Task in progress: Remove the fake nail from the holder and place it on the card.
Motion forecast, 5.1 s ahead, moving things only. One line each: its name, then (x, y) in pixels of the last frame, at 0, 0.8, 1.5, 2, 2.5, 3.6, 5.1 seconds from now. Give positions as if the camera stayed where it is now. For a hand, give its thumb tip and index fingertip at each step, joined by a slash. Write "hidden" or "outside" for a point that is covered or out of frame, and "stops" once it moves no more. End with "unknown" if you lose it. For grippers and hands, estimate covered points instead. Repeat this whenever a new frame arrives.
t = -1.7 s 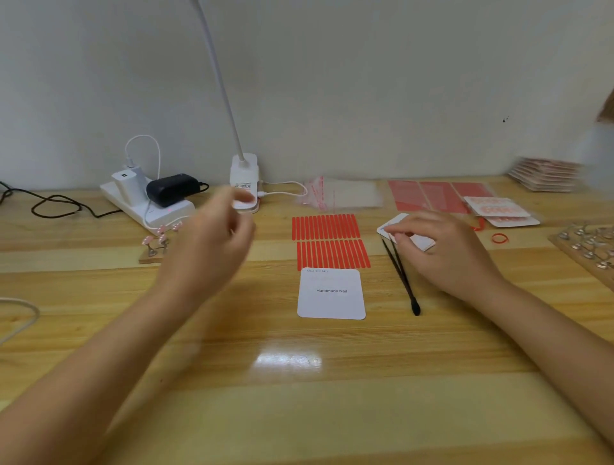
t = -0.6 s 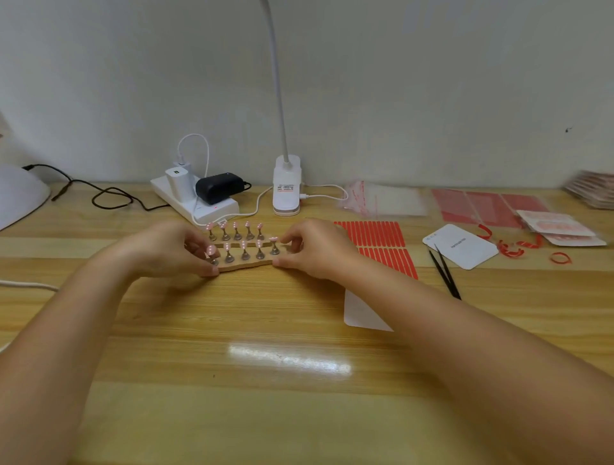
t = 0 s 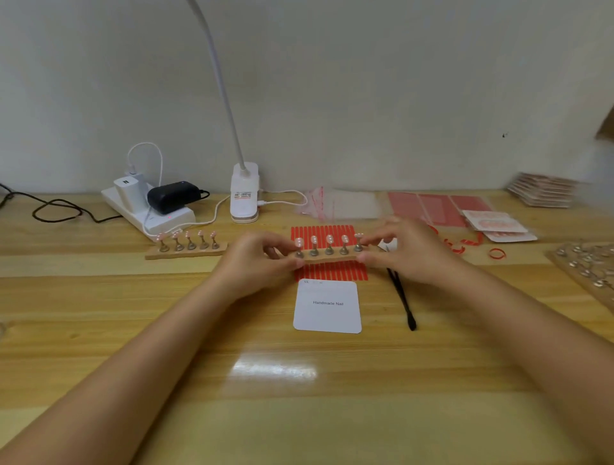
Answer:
black tweezers: (401, 292) (401, 292) (401, 292) (423, 244) (356, 279) (384, 246) (365, 327)
pink fake nail: (299, 243) (303, 245) (306, 248) (306, 248) (306, 248) (320, 232) (313, 289)
left hand: (305, 258)/(304, 244) (317, 255)/(314, 254) (314, 256)/(312, 256) (313, 256)/(311, 256) (312, 255)/(310, 256) (315, 257)/(313, 249) (325, 320)/(314, 281)
right hand: (352, 254)/(351, 237) (298, 254)/(298, 238) (427, 256)/(395, 253) (413, 230)/(408, 239) (323, 264)/(319, 254) (346, 232)/(349, 237) (336, 301)/(345, 311)

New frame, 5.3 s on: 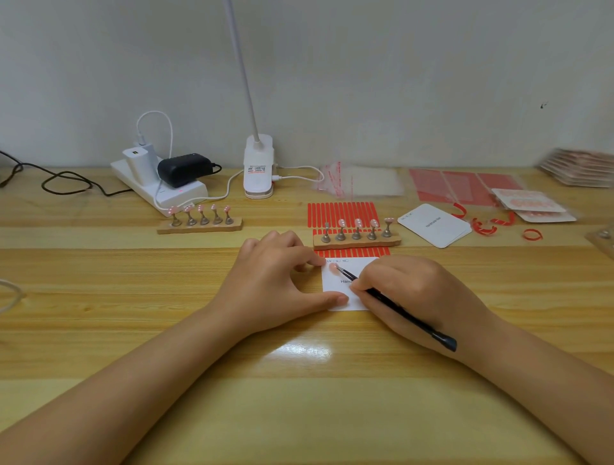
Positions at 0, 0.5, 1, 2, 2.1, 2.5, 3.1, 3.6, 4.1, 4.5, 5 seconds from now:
black tweezers: (396, 307) (396, 313) (437, 282) (414, 252) (413, 252) (420, 220) (418, 203) (422, 177) (434, 269) (425, 276) (419, 306)
pink fake nail: (342, 223) (342, 223) (342, 223) (342, 223) (342, 223) (345, 222) (346, 215) (359, 188) (347, 265) (344, 267) (341, 276)
left hand: (349, 299)/(334, 258) (349, 302)/(333, 261) (353, 290)/(333, 262) (358, 232)/(350, 235) (357, 233)/(350, 235) (358, 233)/(350, 236) (358, 232)/(352, 235) (356, 233)/(348, 236) stops
right hand: (360, 279)/(368, 291) (359, 289)/(370, 299) (376, 264)/(380, 265) (369, 241)/(363, 232) (369, 241)/(363, 233) (367, 218)/(369, 219) (369, 200)/(371, 207) (377, 174)/(378, 178) (375, 266)/(380, 268) (370, 273)/(369, 274) (366, 286)/(367, 290)

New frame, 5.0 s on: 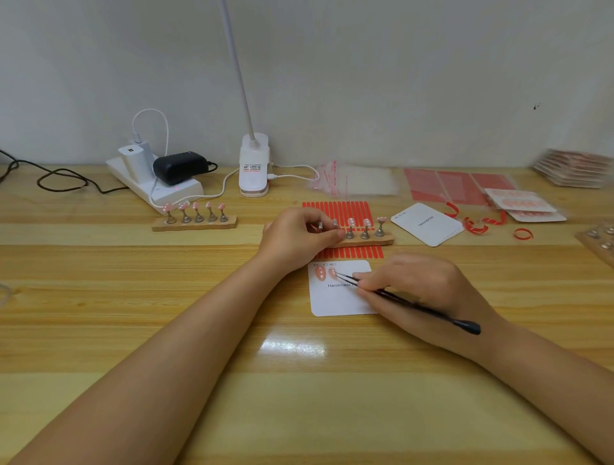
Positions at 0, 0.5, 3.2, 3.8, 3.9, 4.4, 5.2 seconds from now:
black tweezers: (408, 302) (438, 278) (425, 300) (444, 241) (442, 249) (440, 243) (468, 240)
left hand: (351, 230)/(340, 234) (354, 239)/(346, 232) (364, 231)/(355, 233) (370, 234)/(368, 229) (378, 235)/(372, 230) stops
right hand: (357, 283)/(358, 287) (375, 261)/(374, 256) (360, 294)/(351, 282) (396, 228)/(395, 224) (395, 232)/(394, 229) (392, 234)/(391, 229) (400, 235)/(407, 233)

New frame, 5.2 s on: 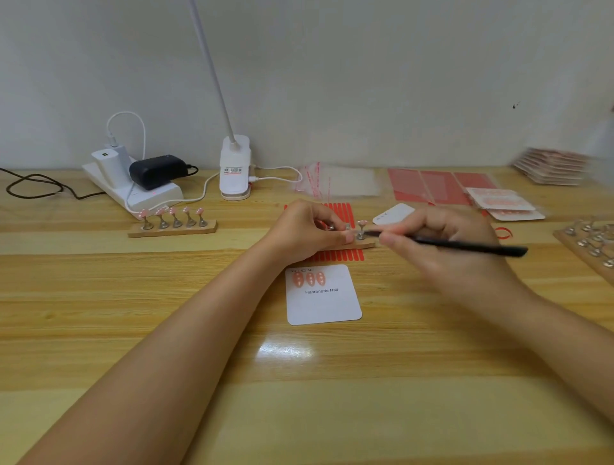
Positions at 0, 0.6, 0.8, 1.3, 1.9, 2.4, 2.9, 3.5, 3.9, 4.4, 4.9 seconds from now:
black tweezers: (441, 243) (405, 305) (404, 309) (400, 322) (448, 238) (435, 249) (431, 244) (428, 249) (430, 240) (434, 234) (468, 217)
pink fake nail: (352, 234) (332, 275) stops
left hand: (356, 236)/(351, 236) (357, 236)/(350, 237) (357, 235)/(350, 235) (357, 237)/(347, 236) (373, 234)/(368, 225) (367, 234)/(364, 230) stops
right hand: (376, 238)/(381, 236) (355, 287)/(352, 284) (355, 287)/(354, 287) (355, 285)/(356, 290) (395, 220)/(399, 217) (387, 237)/(386, 238) (385, 234)/(383, 234) (382, 239)/(381, 237) (380, 234)/(386, 233) (382, 227)/(386, 226) (417, 199)/(422, 204)

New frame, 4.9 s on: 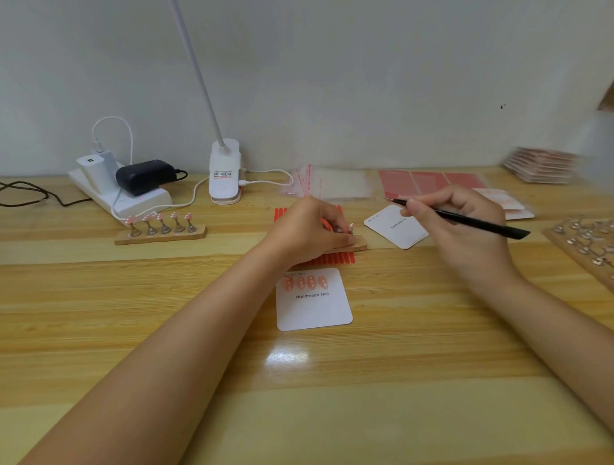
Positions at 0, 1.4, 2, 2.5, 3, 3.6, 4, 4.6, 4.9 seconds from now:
black tweezers: (458, 218) (428, 229) (436, 248) (410, 287) (408, 292) (423, 287) (454, 252) (399, 274) (383, 279)
white Handmade Nail card: (313, 298) (313, 298) (313, 298) (313, 298) (315, 298) (314, 298) (315, 297) (319, 310) (319, 311)
pink fake nail: (288, 284) (288, 284) (288, 284) (288, 284) (288, 284) (288, 284) (288, 284) (299, 290) (300, 290)
pink fake nail: (300, 283) (300, 283) (300, 283) (300, 283) (300, 283) (300, 283) (300, 283) (311, 291) (312, 292)
pink fake nail: (311, 282) (311, 282) (311, 282) (311, 282) (311, 282) (311, 282) (311, 282) (322, 292) (324, 293)
pink fake nail: (322, 282) (322, 282) (322, 282) (322, 282) (322, 282) (322, 282) (322, 282) (335, 294) (336, 295)
small pink fake nail: hidden (368, 208) (354, 225) (332, 272) (332, 278) (334, 280) (334, 280) (345, 294) (347, 295)
left hand: (358, 237)/(353, 237) (359, 238)/(351, 237) (353, 245)/(347, 198) (335, 284)/(328, 253) (336, 296)/(331, 266) (334, 297)/(334, 273) (336, 298)/(330, 258) (334, 339)/(353, 250) (334, 339)/(353, 239)
right hand: (406, 200)/(411, 205) (381, 215)/(380, 209) (373, 238)/(377, 231) (361, 285)/(357, 284) (359, 290)/(357, 292) (368, 291)/(369, 291) (459, 195)/(387, 238) (357, 274)/(359, 267) (347, 284)/(351, 276)

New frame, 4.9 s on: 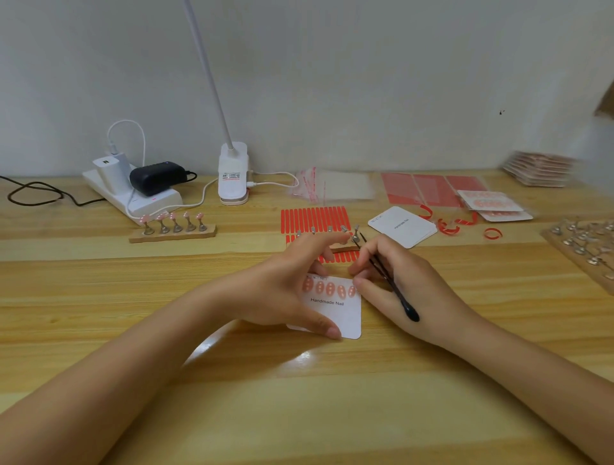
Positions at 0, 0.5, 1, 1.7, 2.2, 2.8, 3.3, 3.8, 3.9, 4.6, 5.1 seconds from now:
black tweezers: (387, 275) (388, 286) (395, 288) (406, 281) (424, 262) (398, 286) (399, 283) (401, 272) (422, 274) (474, 244) (437, 254)
white Handmade Nail card: (326, 305) (332, 299) (337, 287) (346, 300) (345, 299) (348, 303) (349, 298) (354, 263) (352, 264) (325, 248) (327, 254)
pink fake nail: (308, 285) (321, 277) (334, 266) (322, 283) (321, 284) (318, 288) (323, 282) (338, 241) (340, 237) (335, 224) (340, 230)
pink fake nail: (319, 287) (331, 281) (340, 273) (334, 284) (333, 284) (330, 287) (336, 281) (350, 246) (351, 245) (337, 236) (342, 243)
pink fake nail: (330, 289) (341, 284) (347, 280) (345, 285) (343, 284) (341, 287) (346, 280) (360, 250) (361, 252) (341, 248) (343, 255)
pink fake nail: (342, 290) (351, 289) (354, 286) (356, 286) (354, 283) (352, 286) (358, 280) (373, 256) (371, 260) (344, 259) (344, 266)
small pink fake nail: (352, 290) (361, 291) (363, 291) (366, 284) (363, 281) (360, 282) (368, 277) (360, 273) (359, 272) (349, 267) (349, 278)
left hand: (340, 331)/(358, 237) (338, 324)/(341, 237) (328, 291)/(311, 269) (336, 292)/(334, 268) (338, 295)/(340, 272) (345, 292)/(332, 279) (344, 238)/(333, 253) (338, 258)/(349, 237) (334, 255)/(341, 224) (332, 267)/(335, 247) (330, 273)/(338, 253)
right hand: (352, 280)/(356, 272) (338, 306)/(360, 279) (344, 313)/(369, 281) (367, 301)/(372, 277) (375, 248)/(374, 267) (349, 333)/(355, 277) (356, 338)/(361, 268) (345, 285)/(371, 253) (370, 260)/(387, 254) (449, 200)/(405, 222) (407, 230)/(380, 247)

